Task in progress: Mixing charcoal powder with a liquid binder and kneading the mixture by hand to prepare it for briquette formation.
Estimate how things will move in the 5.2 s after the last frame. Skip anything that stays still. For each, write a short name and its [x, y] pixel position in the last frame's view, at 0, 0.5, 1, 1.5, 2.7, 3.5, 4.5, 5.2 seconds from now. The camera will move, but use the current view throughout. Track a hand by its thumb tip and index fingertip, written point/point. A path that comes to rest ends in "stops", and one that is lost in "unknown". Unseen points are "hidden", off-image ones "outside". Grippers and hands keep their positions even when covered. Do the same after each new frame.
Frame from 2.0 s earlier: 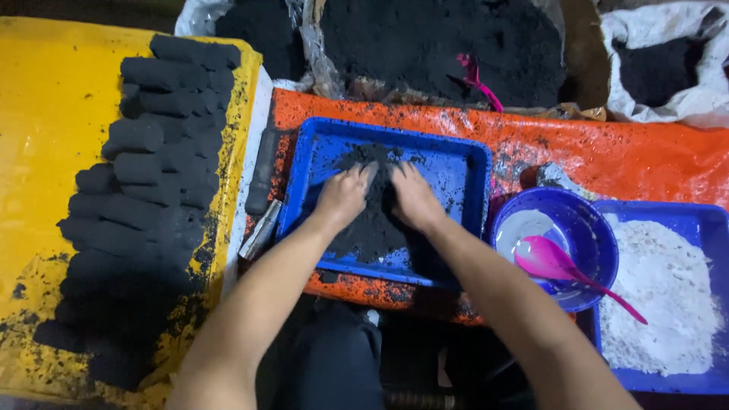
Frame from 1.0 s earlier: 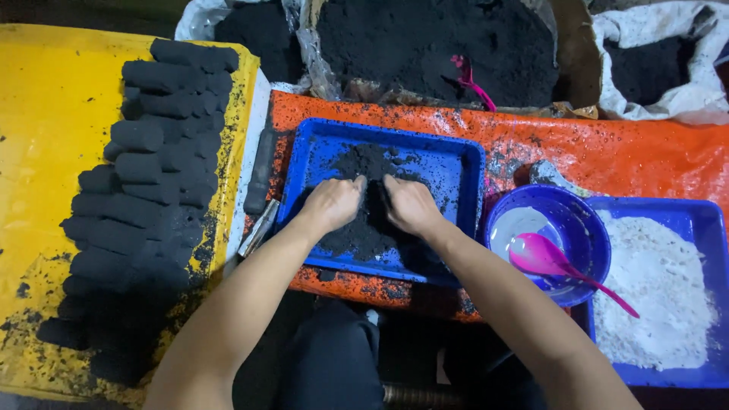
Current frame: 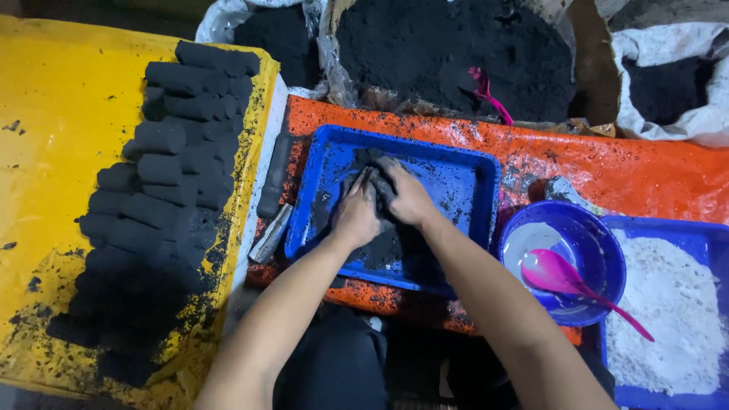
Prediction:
left hand: [382, 222]/[375, 177] [379, 223]/[387, 192] [364, 198]/[367, 180] [358, 207]/[360, 185] [362, 209]/[365, 180] [380, 227]/[374, 175] [368, 192]/[372, 178] [363, 199]/[365, 195]
right hand: [371, 179]/[372, 159] [396, 220]/[391, 181] [407, 198]/[401, 172] [415, 221]/[408, 198] [410, 227]/[393, 193] [376, 193]/[382, 182] [400, 184]/[398, 174] [408, 216]/[398, 199]

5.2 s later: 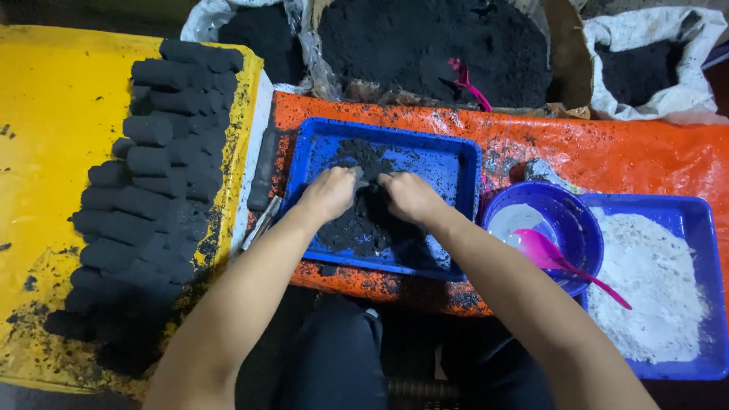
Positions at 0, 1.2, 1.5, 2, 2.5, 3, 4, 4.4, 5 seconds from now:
black charcoal mixture: [367, 205] [369, 203] [375, 205] [367, 204] [372, 196] [373, 196] [377, 197] [379, 197] [370, 189]
left hand: [349, 187]/[352, 183] [351, 179]/[341, 163] [360, 168]/[344, 157] [341, 236]/[351, 181] [357, 209]/[361, 166] [361, 197]/[365, 163] [373, 253]/[373, 181] [373, 250]/[363, 171] [356, 226]/[366, 175]
right hand: [395, 203]/[384, 187] [390, 185]/[388, 168] [392, 165]/[398, 148] [388, 242]/[379, 186] [385, 209]/[370, 164] [387, 194]/[378, 165] [410, 261]/[391, 205] [390, 240]/[399, 174] [381, 220]/[373, 174]

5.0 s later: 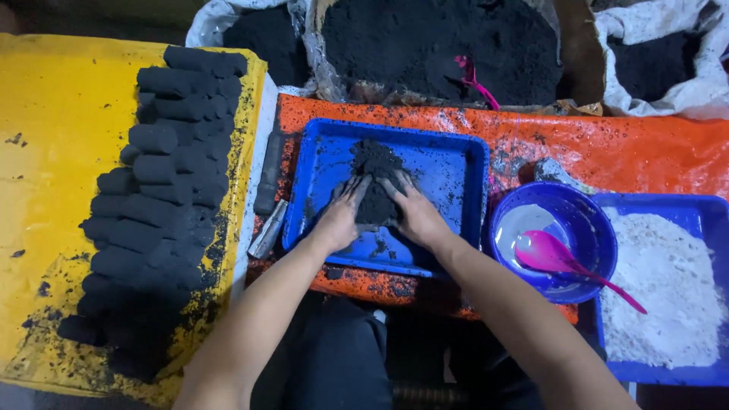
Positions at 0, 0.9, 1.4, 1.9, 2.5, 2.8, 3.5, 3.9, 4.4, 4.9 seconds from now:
left hand: [362, 228]/[371, 177] [368, 214]/[370, 173] [392, 247]/[359, 172] [372, 210]/[376, 192] [361, 224]/[365, 201] [362, 217]/[364, 202] [378, 178]/[361, 150] [376, 215]/[345, 171] [375, 211]/[369, 165] [371, 213]/[368, 178]
right hand: [387, 221]/[379, 175] [403, 209]/[381, 172] [382, 200]/[390, 182] [401, 214]/[395, 199] [402, 228]/[393, 203] [401, 219]/[394, 202] [384, 167]/[387, 150] [398, 198]/[408, 179] [382, 204]/[379, 170] [390, 224]/[381, 180]

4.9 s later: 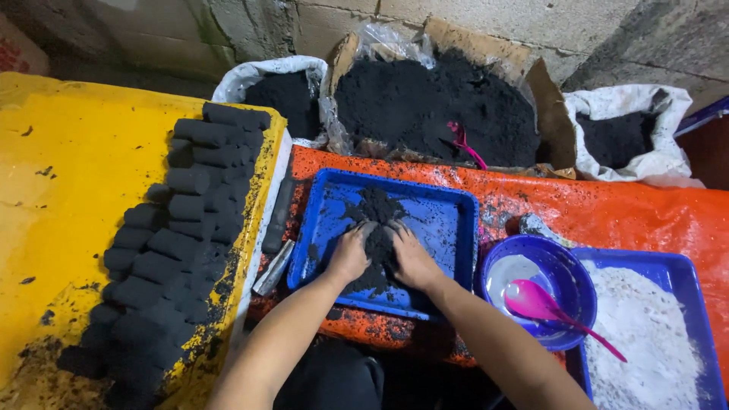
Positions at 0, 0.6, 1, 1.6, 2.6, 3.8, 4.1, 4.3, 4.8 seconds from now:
left hand: [373, 258]/[371, 226] [373, 232]/[372, 212] [368, 238]/[368, 238] [363, 235]/[362, 235] [381, 257]/[373, 228] [360, 225]/[361, 226] [369, 233]/[367, 219] [361, 233]/[365, 224] [366, 236]/[376, 217]
right hand: [389, 269]/[383, 228] [399, 224]/[406, 207] [401, 233]/[401, 226] [400, 243]/[398, 233] [381, 226]/[384, 204] [399, 239]/[393, 214] [392, 234]/[396, 223] [401, 241]/[395, 228] [395, 254]/[389, 223]

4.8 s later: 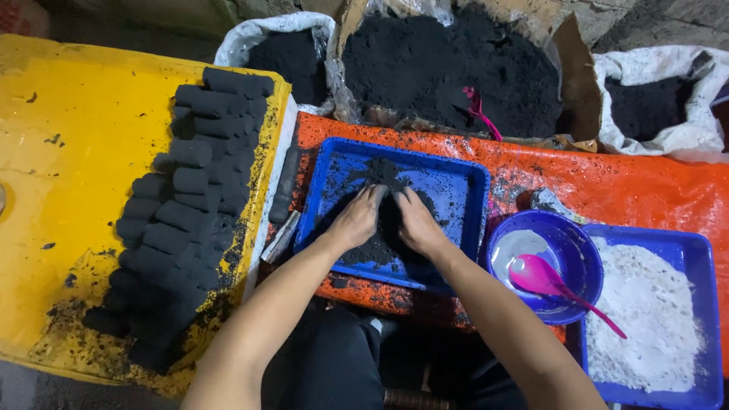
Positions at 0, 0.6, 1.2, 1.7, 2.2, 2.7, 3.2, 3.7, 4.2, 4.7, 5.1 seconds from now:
black charcoal mixture: [385, 222] [387, 221] [382, 213] [383, 211] [381, 211] [381, 218] [381, 218] [384, 219] [386, 206] [384, 212] [378, 219]
left hand: [372, 209]/[383, 189] [384, 173]/[383, 164] [367, 263]/[370, 196] [369, 226]/[382, 190] [372, 206]/[378, 185] [358, 193]/[364, 194] [364, 203]/[368, 196] [373, 207]/[374, 199] [388, 228]/[358, 182] [373, 184]/[371, 172] [361, 177]/[365, 185]
right hand: [401, 226]/[396, 195] [399, 177]/[400, 158] [396, 267]/[388, 217] [394, 232]/[383, 197] [389, 216]/[384, 181] [407, 203]/[397, 188] [404, 218]/[401, 196] [392, 227]/[389, 193] [419, 200]/[430, 183] [403, 181]/[400, 167] [395, 184]/[389, 174]

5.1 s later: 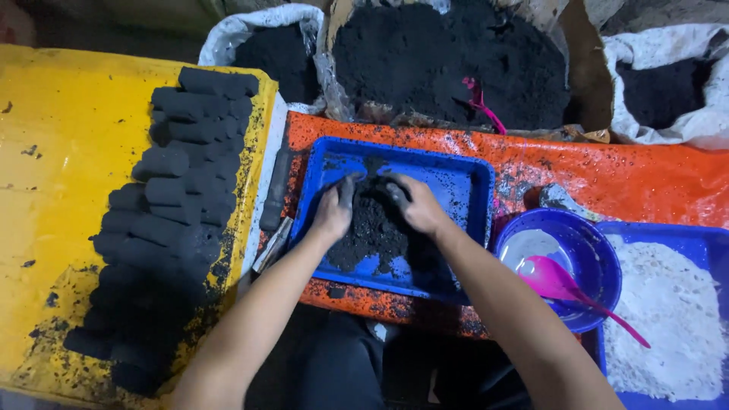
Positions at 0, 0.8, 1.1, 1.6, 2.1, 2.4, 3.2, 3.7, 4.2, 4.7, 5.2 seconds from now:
black charcoal mixture: [375, 223] [384, 222] [390, 222] [388, 221] [389, 221] [385, 218] [374, 217] stops
left hand: [355, 179]/[360, 187] [334, 263]/[343, 217] [380, 273]/[366, 193] [388, 271]/[375, 194] [381, 186]/[368, 163] [375, 177]/[378, 171] [314, 151]/[335, 155] [307, 143]/[325, 132] [311, 143]/[322, 127] [347, 213]/[328, 195] [357, 169]/[359, 159]
right hand: [392, 185]/[385, 175] [430, 273]/[422, 216] [416, 273]/[411, 214] [393, 268]/[407, 201] [407, 201]/[425, 167] [406, 184]/[412, 157] [322, 281]/[318, 282] [298, 273]/[300, 230] [282, 245]/[289, 214] [401, 233]/[400, 227] [396, 186]/[396, 185]

